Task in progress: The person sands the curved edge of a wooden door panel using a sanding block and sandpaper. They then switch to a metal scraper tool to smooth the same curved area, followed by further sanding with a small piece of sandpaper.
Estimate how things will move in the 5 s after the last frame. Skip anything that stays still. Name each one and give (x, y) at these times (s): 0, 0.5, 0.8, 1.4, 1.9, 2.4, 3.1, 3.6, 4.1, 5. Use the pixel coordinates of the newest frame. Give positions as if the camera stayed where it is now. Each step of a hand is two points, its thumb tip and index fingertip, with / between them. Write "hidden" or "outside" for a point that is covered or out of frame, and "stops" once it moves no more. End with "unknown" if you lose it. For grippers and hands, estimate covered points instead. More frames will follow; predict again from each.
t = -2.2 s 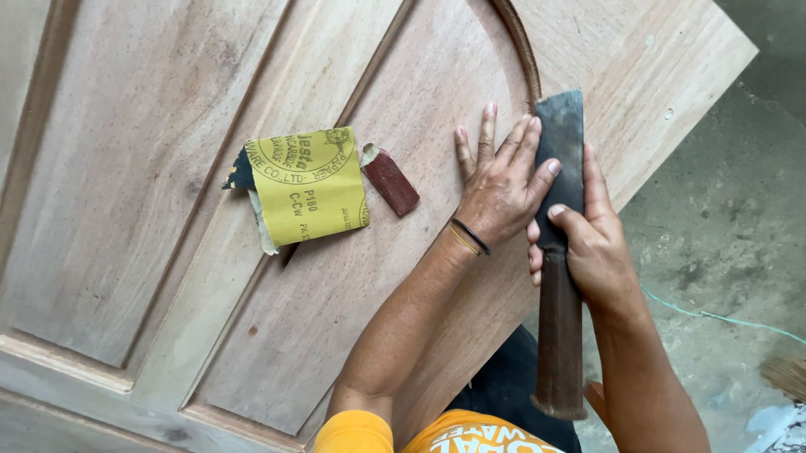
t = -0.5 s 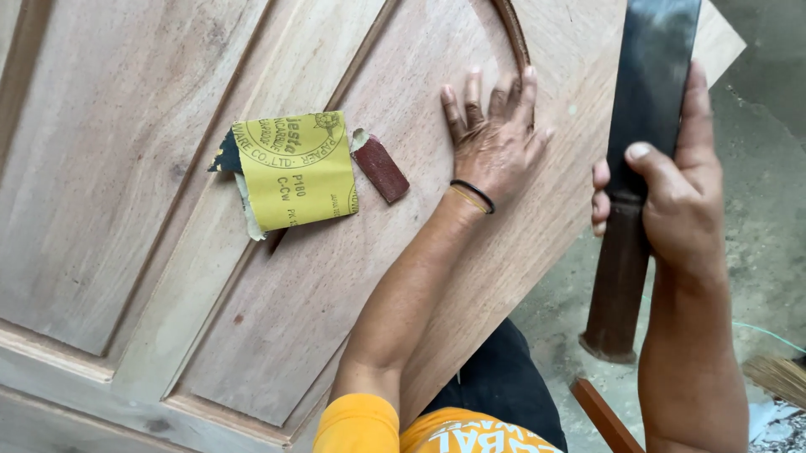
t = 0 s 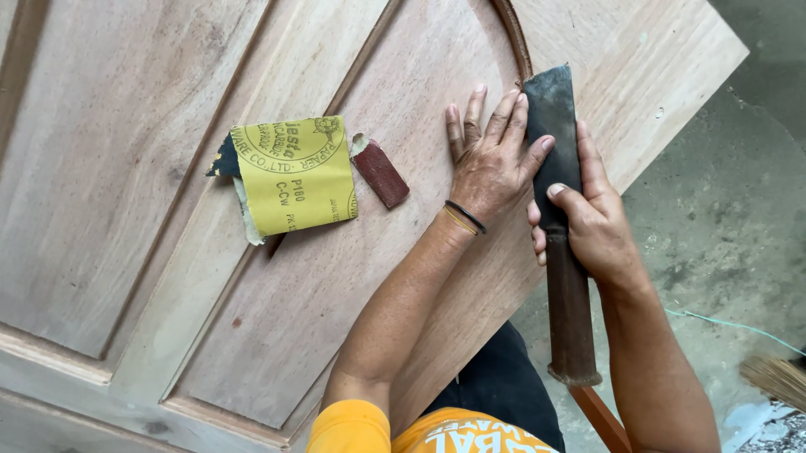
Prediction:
dark metal scraper blade with brown handle: (560, 224) (557, 212) (556, 213) (568, 199) (573, 193) (576, 177) (572, 159) (583, 145) (583, 129) (574, 82)
left hand: (550, 145)/(523, 97) (547, 132)/(522, 85) (550, 132)/(524, 85) (549, 116)/(521, 72) (547, 105)/(521, 63) (550, 95)/(519, 52) (542, 76)/(512, 38) (543, 66)/(507, 27) (540, 51)/(504, 14) (517, 7)/outside
right hand: (553, 191)/(584, 121) (549, 179)/(581, 105) (550, 177)/(583, 104) (557, 162)/(581, 83) (560, 153)/(579, 71) (562, 139)/(579, 58) (557, 121)/(569, 36) (558, 113)/(573, 21) (562, 94)/(570, 1) (541, 53)/outside

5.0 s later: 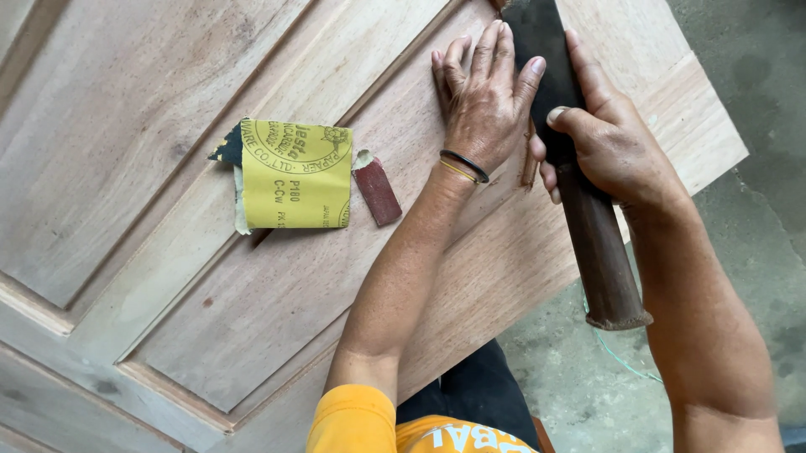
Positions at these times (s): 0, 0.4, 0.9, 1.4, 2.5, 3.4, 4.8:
dark metal scraper blade with brown handle: (574, 157) (601, 131) (703, 200) (217, 246) (137, 283) stops
small folded dark red sandpaper: (377, 191) (377, 191) (377, 191) hidden (572, 203) (542, 138) (530, 60)
left hand: (540, 70)/(507, 29) (504, 43)/(478, 3) (473, 134)/(475, 140) (275, 287)/(224, 270) (537, 187)/(535, 123) (429, 148)/(396, 94) (398, 74)/(357, 10)
right hand: (550, 122)/(569, 27) (578, 94)/(588, 3) (720, 166)/(797, 75) (313, 216)/(309, 168) (573, 187)/(578, 191) (524, 126)/(546, 138) (524, 53)/(539, 62)

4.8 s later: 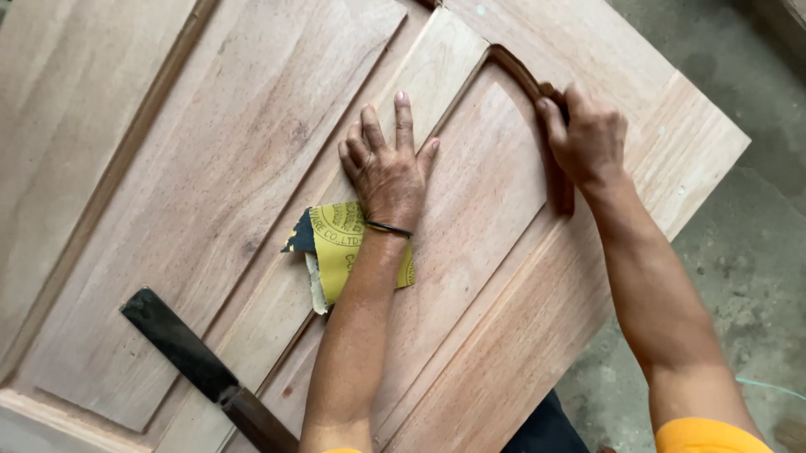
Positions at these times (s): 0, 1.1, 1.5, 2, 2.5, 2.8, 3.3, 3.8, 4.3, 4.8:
small folded dark red sandpaper: (552, 103) (510, 60) (579, 205) (568, 181) (574, 192) (571, 172) (553, 116) (583, 135) (564, 154) (562, 88)
right hand: (542, 99)/(556, 103) (496, 52)/(522, 61) (576, 203)/(586, 216) (566, 180)/(568, 194) (565, 181)/(572, 199) (564, 170)/(572, 186) (541, 110)/(563, 119) (569, 140)/(575, 150) (560, 150)/(570, 158) (569, 60)/(575, 87)

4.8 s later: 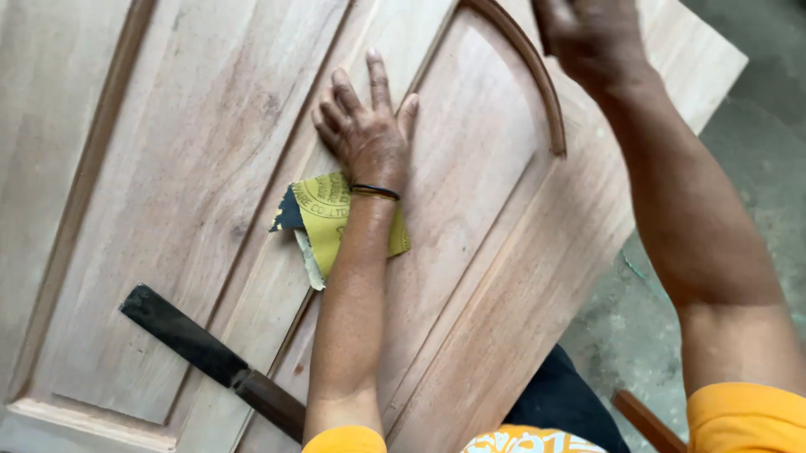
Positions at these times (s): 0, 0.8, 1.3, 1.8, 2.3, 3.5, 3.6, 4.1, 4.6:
small folded dark red sandpaper: (543, 25) (562, 93) (558, 102) (575, 117) (594, 134) (559, 109) (553, 92) (544, 36) (580, 126)
left hand: (417, 95)/(371, 52) (417, 91)/(371, 51) (417, 90)/(370, 49) (418, 93)/(371, 51) (420, 93)/(372, 53) (420, 90)/(371, 49) (420, 89)/(371, 49) (418, 93)/(369, 51) (558, 125)/(551, 96)
right hand: outside/(556, 20) (557, 97)/(557, 108) (558, 104)/(562, 115) unknown

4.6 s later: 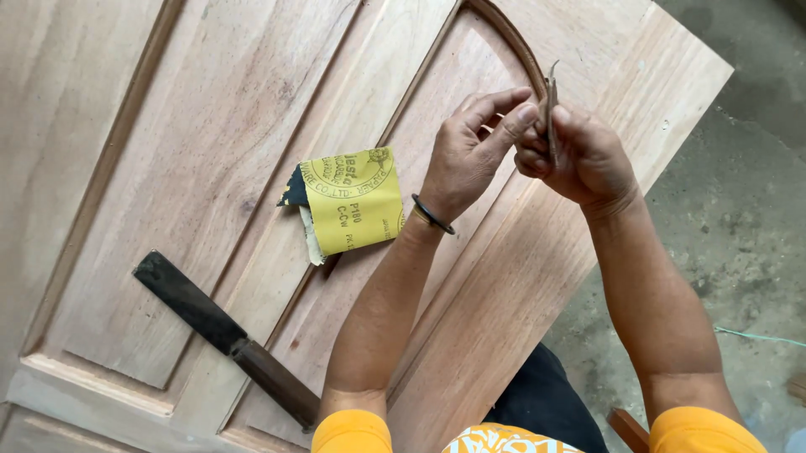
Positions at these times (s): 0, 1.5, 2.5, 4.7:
small folded dark red sandpaper: (552, 116) (530, 156) (571, 127) hidden
left hand: (529, 112)/(525, 87) (512, 150)/(508, 143) (466, 136)/(431, 104) (399, 111)/(371, 80)
right hand: (552, 115)/(534, 122) (510, 169)/(525, 147) (552, 135)/(554, 130) (554, 27)/(550, 37)

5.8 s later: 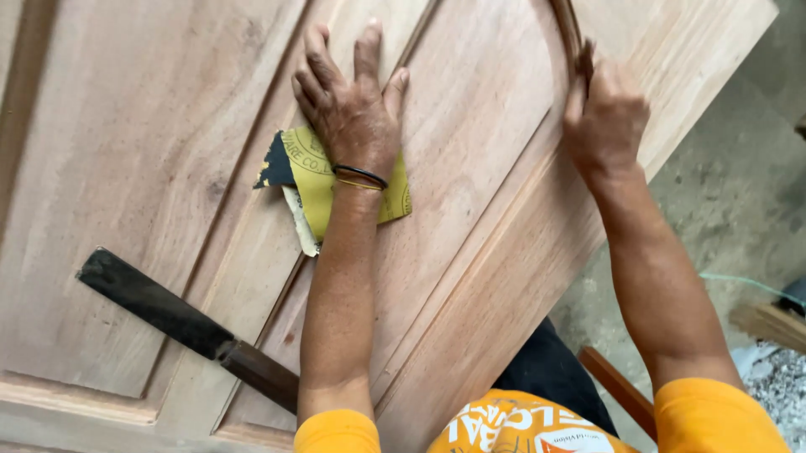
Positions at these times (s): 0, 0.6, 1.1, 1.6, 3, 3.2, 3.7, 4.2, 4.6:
small folded dark red sandpaper: (587, 63) (582, 42) outside hidden (591, 65) (592, 98) (600, 50) (667, 115) (650, 140)
left hand: (402, 70)/(370, 25) (402, 70)/(370, 27) (402, 69)/(368, 24) (398, 70)/(366, 28) (406, 70)/(373, 37) (404, 70)/(373, 35) (404, 71)/(371, 34) (417, 73)/(412, 26) (546, 150)/(567, 125)
right hand: (585, 67)/(588, 72) (585, 54)/(587, 59) (572, 6)/(574, 7) unknown

